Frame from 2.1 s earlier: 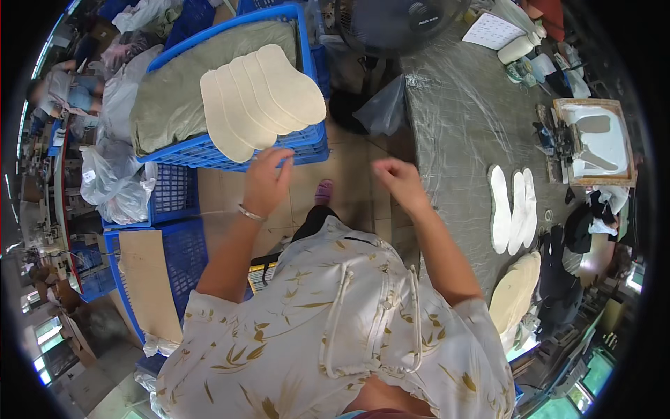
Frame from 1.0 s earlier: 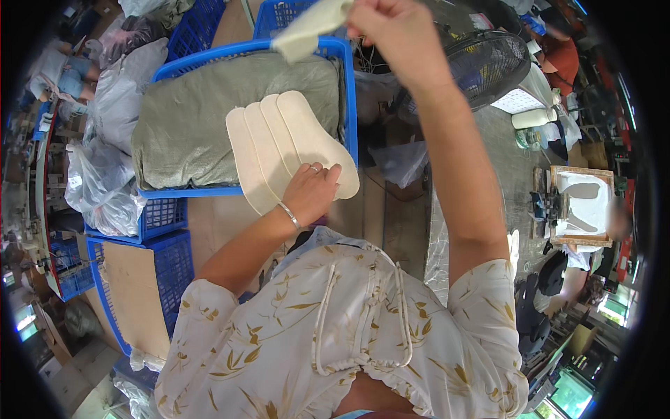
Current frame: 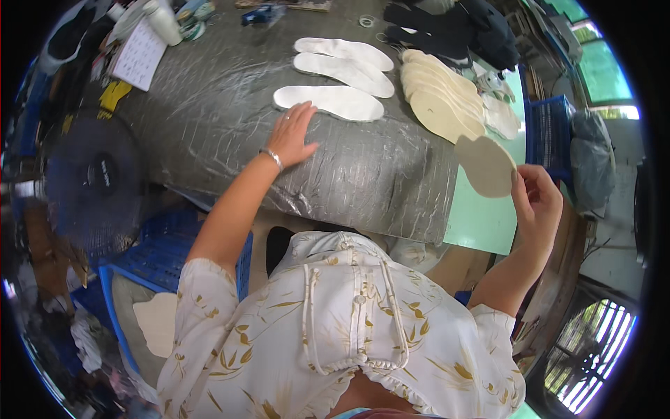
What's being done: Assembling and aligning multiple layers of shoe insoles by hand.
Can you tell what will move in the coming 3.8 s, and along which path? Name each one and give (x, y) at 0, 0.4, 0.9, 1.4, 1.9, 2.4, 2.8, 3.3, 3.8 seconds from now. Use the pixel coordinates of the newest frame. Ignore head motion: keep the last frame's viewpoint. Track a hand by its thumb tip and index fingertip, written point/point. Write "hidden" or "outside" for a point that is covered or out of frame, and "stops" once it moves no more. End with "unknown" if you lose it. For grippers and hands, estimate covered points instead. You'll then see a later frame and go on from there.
beige insole: (485, 164) (491, 204) (461, 172) (455, 154) (428, 168) (416, 161) (407, 156) (394, 143) (361, 169)
white insole: (330, 102) (333, 105) (348, 132) (339, 117) stops
left hand: (314, 144)/(313, 107) (323, 121)/(328, 88) (332, 147)/(347, 116) (390, 168)/(391, 117) (359, 146)/(352, 120) (340, 140)/(343, 135) (331, 134)/(334, 129) (297, 122)/(307, 114) (295, 156)/(296, 146)
right hand: (515, 175)/(516, 172) (526, 222)/(525, 222) (517, 192)/(513, 187) (517, 172)/(506, 165) (501, 187)/(494, 179) (481, 185)/(476, 177) (469, 184)/(462, 180) (461, 188)/(457, 182) (420, 199)/(420, 198)

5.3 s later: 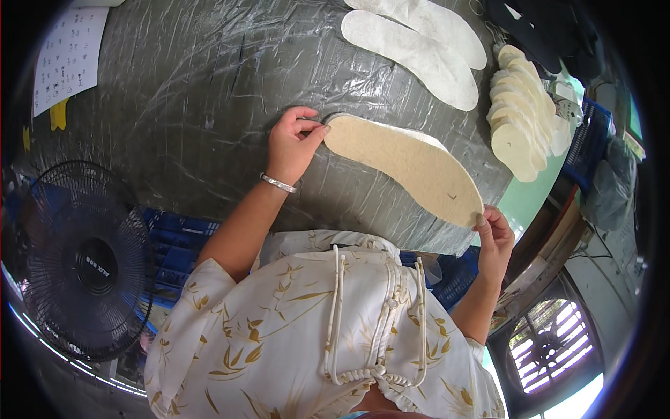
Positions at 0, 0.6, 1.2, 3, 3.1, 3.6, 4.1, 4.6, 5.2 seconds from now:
beige insole: (408, 162) (404, 160) (397, 159) (383, 160) (383, 160) (381, 157) (381, 156) (380, 154) (347, 152)
white insole: (417, 135) (417, 135) (417, 135) (417, 135) (417, 135) (417, 135) (417, 135) (417, 135) (397, 145)
left hand: (326, 130)/(315, 116) (322, 128)/(312, 119) (314, 130)/(310, 124) (286, 132)/(280, 124) (286, 132)/(280, 124) (285, 130)/(280, 121) (285, 131)/(279, 123) (286, 131)/(279, 122) (274, 124)/(244, 107)
right hand: (479, 217)/(477, 215) (476, 214)/(475, 210) (469, 204)/(467, 202) (441, 186)/(436, 184) (441, 186)/(436, 185) (438, 181)/(434, 182) (436, 179)/(433, 181) (437, 175)/(436, 178) (412, 181)/(412, 177)

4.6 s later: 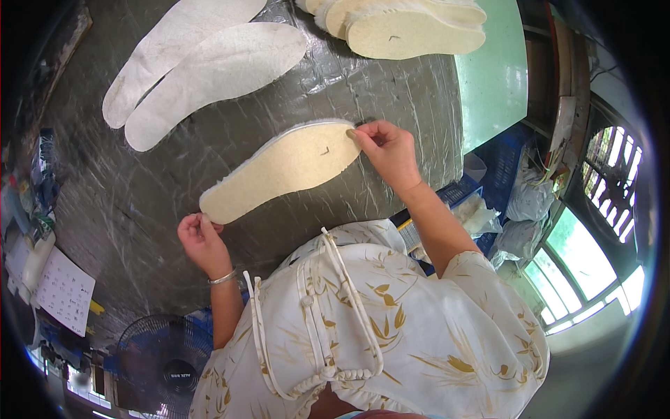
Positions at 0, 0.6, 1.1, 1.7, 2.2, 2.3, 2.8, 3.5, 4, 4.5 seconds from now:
beige insole: (281, 168) (249, 198) (246, 249) (261, 325) (291, 330) (290, 327) (287, 326) (311, 323) (343, 322) (359, 323)
white insole: (286, 130) (263, 165) (274, 201) (283, 320) (306, 312) (302, 308) (299, 302) (346, 299) (339, 295) (362, 297)
left hand: (204, 216)/(195, 214) (190, 225)/(170, 224) (312, 233)/(293, 230) (255, 321)/(246, 316) (281, 317)/(272, 310) (279, 313)/(270, 305) (275, 311)/(269, 299) (279, 301)/(271, 287) (316, 319)/(312, 309) (340, 323)/(344, 318)
right hand: (352, 134)/(358, 134) (321, 173)/(321, 166) (301, 205)/(299, 184) (301, 312)/(285, 337) (332, 336)/(321, 349) (337, 331)/(331, 347) (339, 327)/(329, 349) (363, 333)/(357, 355) (389, 314)/(383, 336) (392, 317)/(386, 326)

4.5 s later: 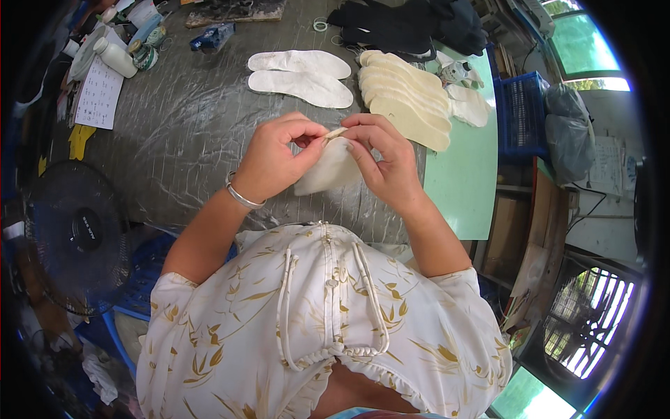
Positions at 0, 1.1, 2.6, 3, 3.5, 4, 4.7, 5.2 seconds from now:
beige insole: (334, 134) (329, 135) (336, 147) (327, 151) (314, 174) (319, 166) (322, 161) (322, 161)
white insole: (329, 170) (324, 160) (343, 167) (329, 167) (309, 181) stops
left hand: (320, 143)/(326, 136) (298, 143)/(304, 136) (318, 175)/(313, 129) (307, 176)/(309, 135) (313, 187)/(312, 173) (312, 167)/(312, 169) (317, 161)/(313, 165) (317, 157)/(312, 162)
right hand: (350, 146)/(347, 137) (355, 162)/(361, 137) (390, 156)/(384, 148) (389, 158)/(384, 149) (351, 180)/(346, 171) (348, 175)/(347, 163) (331, 174)/(327, 166) (330, 179)/(326, 170)

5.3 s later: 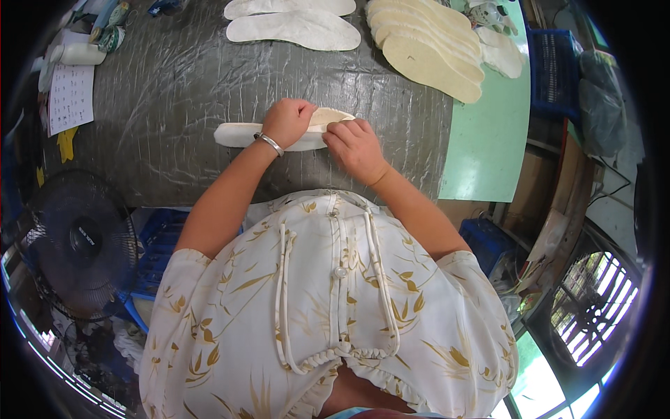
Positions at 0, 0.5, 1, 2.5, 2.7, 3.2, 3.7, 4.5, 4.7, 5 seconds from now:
beige insole: (323, 116) (326, 118) (328, 118) (329, 147) (328, 155) (332, 174) (341, 172) (347, 176) (350, 176) (345, 172)
white insole: (307, 141) (316, 140) (319, 137) (327, 176) (330, 179) (339, 189) (337, 194) (350, 193) stops
left hand: (315, 108)/(310, 115) (321, 113)/(317, 116) (322, 118)/(319, 121) (322, 155)/(328, 152) (322, 163)/(327, 159) (329, 180)/(335, 175) (333, 175)/(340, 166) (335, 179)/(352, 163) (336, 182)/(356, 168) (338, 180)/(358, 165)
right hand: (333, 146)/(328, 137) (341, 133)/(337, 129) (340, 129)/(339, 124) (347, 150)/(343, 138) (347, 159)/(344, 148) (356, 175)/(347, 166) (361, 194)/(353, 188) (377, 186)/(375, 183) (374, 180)/(375, 179) (373, 173)/(374, 170)

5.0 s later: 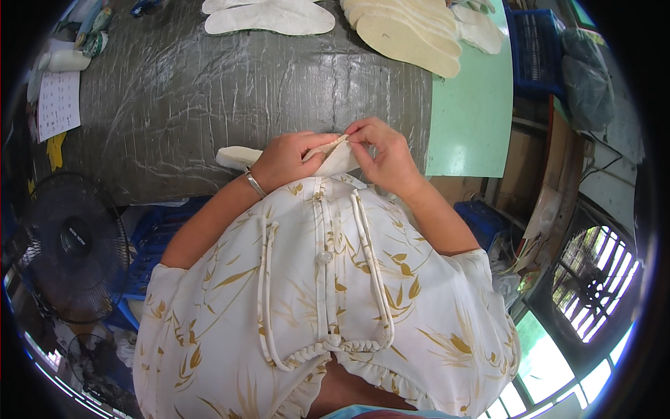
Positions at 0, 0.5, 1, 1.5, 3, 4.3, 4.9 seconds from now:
white insole: (334, 162) (338, 163) (333, 164) (330, 171) (234, 142) (321, 163) (327, 158)
left hand: (320, 156)/(338, 139) (321, 158)/(339, 142) (317, 156)/(328, 135) (311, 163)/(315, 156) (317, 164)/(313, 161) (310, 175)/(325, 145) (300, 153)/(322, 141)
right hand: (354, 145)/(355, 142) (355, 146)/(360, 131) (361, 147)/(355, 142) (359, 154)/(354, 150) (343, 164)/(344, 159) (353, 157)/(359, 155) (348, 148)/(352, 142)

